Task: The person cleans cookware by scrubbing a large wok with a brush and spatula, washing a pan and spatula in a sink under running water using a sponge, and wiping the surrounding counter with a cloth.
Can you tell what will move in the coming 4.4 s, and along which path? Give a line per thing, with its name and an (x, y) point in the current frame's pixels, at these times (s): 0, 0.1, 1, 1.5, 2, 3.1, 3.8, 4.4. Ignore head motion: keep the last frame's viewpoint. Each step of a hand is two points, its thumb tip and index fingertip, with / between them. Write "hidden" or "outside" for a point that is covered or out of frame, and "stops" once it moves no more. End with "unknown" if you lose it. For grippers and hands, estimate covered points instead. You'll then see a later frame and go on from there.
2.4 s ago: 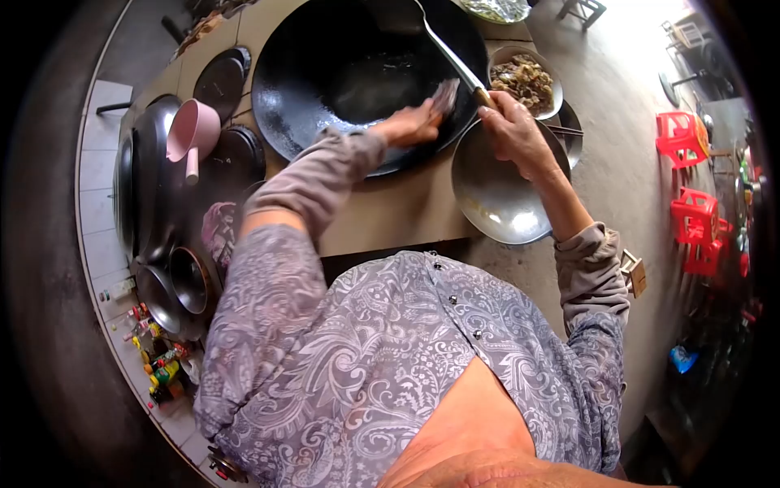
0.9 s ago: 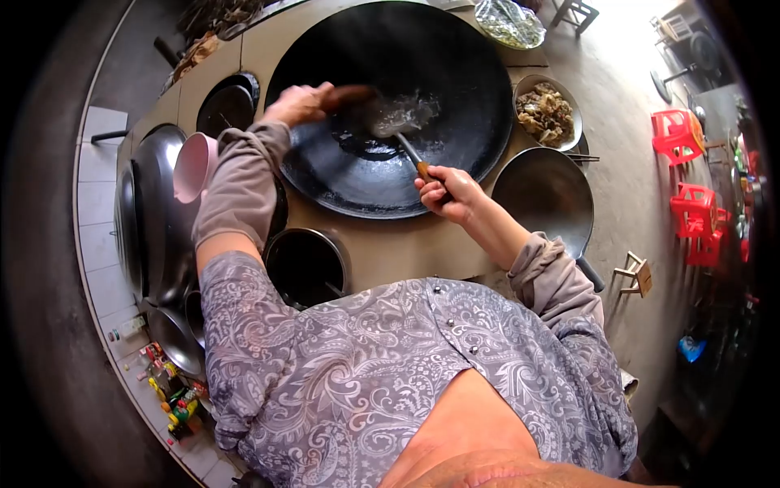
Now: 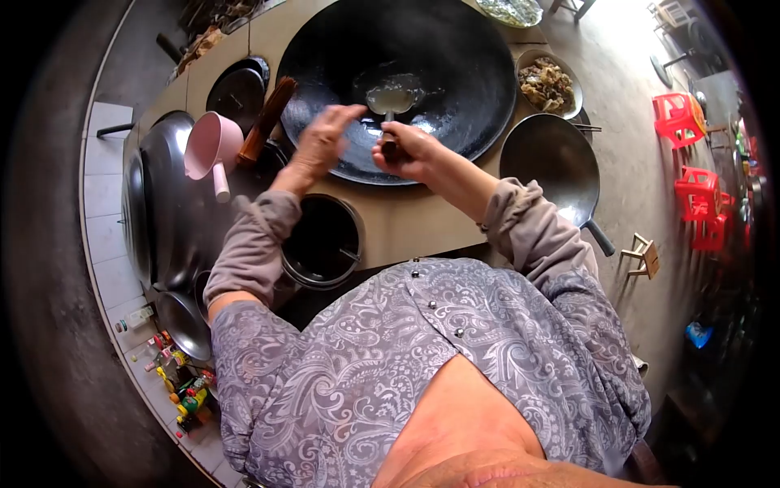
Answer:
metal spatula with wooden handle: (390, 117) (387, 112) (423, 84) (381, 119) (395, 122) (402, 129) (408, 84) (398, 114)
small steel pan with handle: (550, 171) (550, 171) (546, 179) (558, 174) (643, 115) (643, 126) (614, 93) (602, 79)
left hand: (334, 131)/(346, 109) (375, 144)/(390, 117) (391, 90)/(393, 88) (362, 86)/(360, 98) (361, 105)/(371, 111) (366, 42)/(363, 75) (395, 97)/(395, 89) (345, 58)/(354, 73)
right hand: (384, 123)/(380, 139) (374, 114)/(371, 137) (601, 242)/(587, 238) (614, 236)/(612, 236) (662, 190)/(653, 184) (652, 191)/(650, 190) (640, 166)/(638, 167) (640, 150)/(637, 151)

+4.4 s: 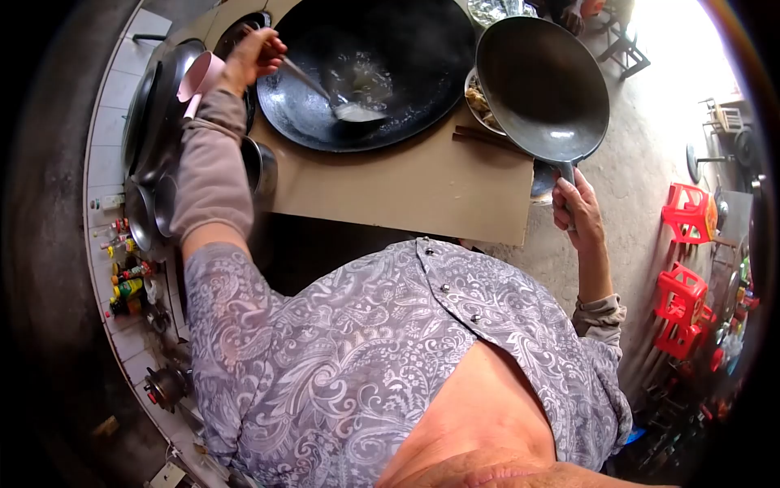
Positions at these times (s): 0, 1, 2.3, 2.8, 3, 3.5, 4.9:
metal spatula with wooden handle: (311, 83) (360, 76) (311, 54) (302, 69) (311, 56) (298, 84) (319, 57)
small steel pan with handle: (542, 90) (559, 111) (542, 101) (524, 88) (524, 89) (515, 79) (417, 38)
left hand: (277, 32)/(281, 44) (302, 46)/(310, 51) (291, 14)/(300, 32) (303, 55)/(303, 65) (314, 55)/(317, 60) (289, 8)/(286, 28) (307, 47)/(313, 53)
right hand: (562, 178)/(561, 180) (572, 198)/(571, 202) (563, 189)/(563, 189) (551, 170)/(550, 173) (551, 171)/(550, 174) (544, 163)/(548, 172) (455, 78)/(466, 74)

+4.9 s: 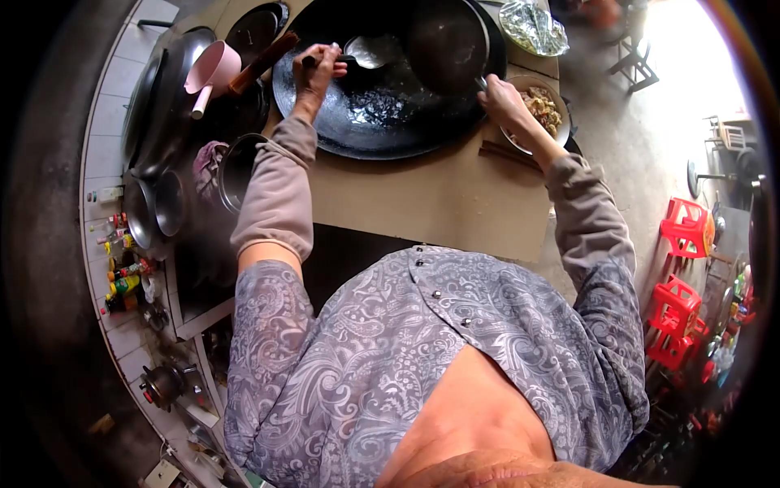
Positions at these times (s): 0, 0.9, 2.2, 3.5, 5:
metal spatula with wooden handle: (346, 57) (297, 95) (367, 69) (376, 60) (376, 53)
small steel pan with handle: (447, 46) (381, 80) (445, 88) (451, 84) (452, 77)
left hand: (335, 45)/(340, 52) (307, 52)/(299, 70) (337, 106)/(339, 88) (354, 86)/(355, 76) (346, 82)/(348, 69)
right hand: (483, 91)/(493, 88) (406, 110)/(412, 118) (460, 128)/(469, 139) (468, 128)/(475, 138) (468, 123)/(474, 132)

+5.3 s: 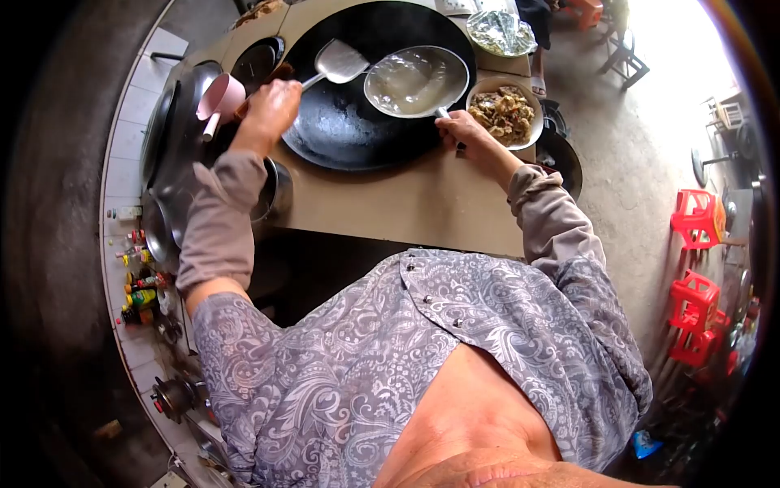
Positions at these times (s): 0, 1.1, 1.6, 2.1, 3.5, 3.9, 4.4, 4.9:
metal spatula with wooden handle: (312, 81) (349, 64) (319, 116) (361, 63) (341, 95) (343, 103) (346, 100) (345, 85)
small steel pan with handle: (417, 82) (416, 81) (422, 74) (423, 76) (424, 64) (426, 57) stops
left hand: (289, 96)/(295, 93) (318, 98)/(323, 84) (305, 111)/(306, 110) (347, 93)/(347, 80) (332, 86)/(336, 83) (325, 96)/(335, 93) (318, 93)/(329, 89) (337, 79)/(339, 76)
right hand: (437, 121)/(443, 131) (437, 122)/(444, 133) (445, 114)/(450, 123) (445, 116)/(451, 126) (449, 104)/(454, 112) (453, 99)/(457, 107) stops

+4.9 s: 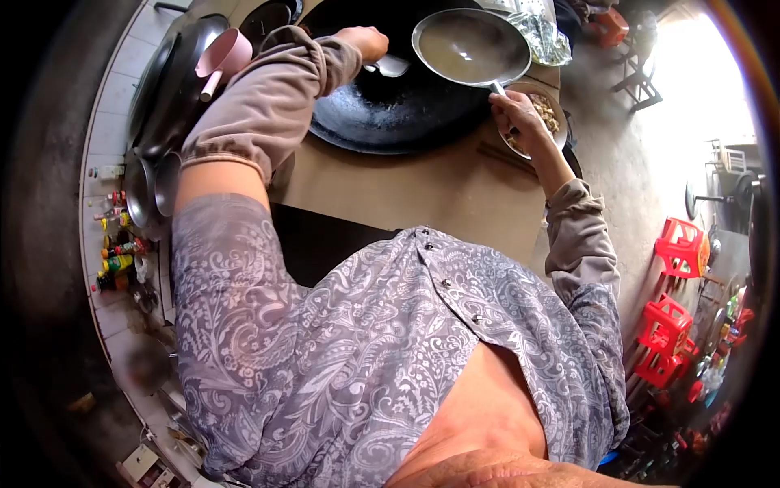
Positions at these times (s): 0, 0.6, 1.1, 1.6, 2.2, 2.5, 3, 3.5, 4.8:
metal spatula with wooden handle: (375, 61) (368, 67) (372, 66) (378, 66) (381, 66) (377, 62) (375, 80) (390, 36) (400, 33)
small steel pan with handle: (472, 48) (467, 62) (471, 57) (479, 51) (473, 46) (472, 46) (467, 52) (465, 67) (477, 59)
left hand: (368, 52)/(369, 49) (359, 56)/(361, 55) (363, 58)/(366, 55) (363, 57)/(363, 55) (358, 68)/(353, 70) (355, 58)/(351, 60) (358, 86)/(366, 86) (365, 61)/(368, 41) (382, 58)/(380, 48)
right hand: (492, 96)/(497, 106) (490, 108)/(495, 117) (493, 104)/(497, 114) (498, 96)/(503, 109) (496, 93)/(502, 105) (494, 94)/(498, 105) (488, 101)/(491, 110) (479, 113)/(485, 122) (490, 107)/(494, 115)

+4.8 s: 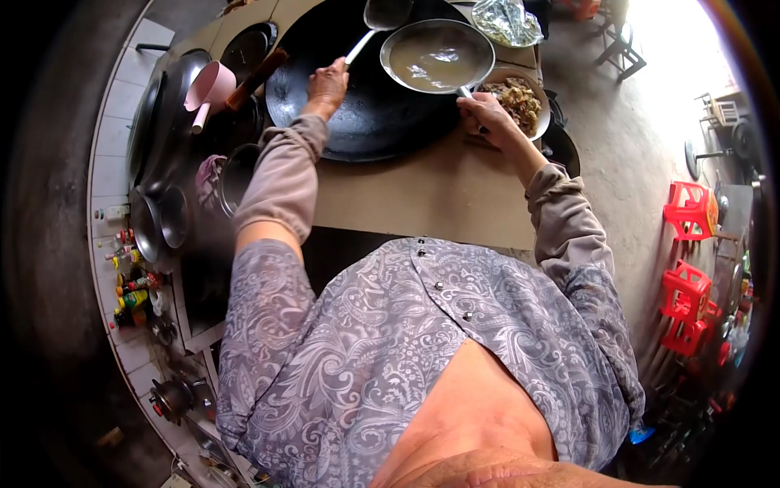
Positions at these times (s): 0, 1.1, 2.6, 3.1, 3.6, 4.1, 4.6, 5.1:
metal spatula with wooden handle: (361, 45) (359, 57) (366, 20) (323, 90) (352, 143) hidden hidden hidden
small steel pan with handle: (438, 56) (437, 54) (431, 55) (423, 60) (361, 122) (243, 373) (213, 446) (197, 454)
left hand: (349, 72)/(345, 63) (343, 82)/(347, 76) (342, 58)/(344, 37) (311, 113)/(311, 114) (359, 184)/(347, 182) (333, 426)/(329, 420) (341, 468)/(344, 465) (354, 453)/(356, 452)
right hand: (459, 101)/(464, 108) (460, 99)/(465, 108) (455, 101)/(460, 108) (456, 104)/(460, 110) (444, 154)/(451, 157) (282, 368)/(285, 367) (219, 435)/(221, 434) (201, 446)/(201, 445)

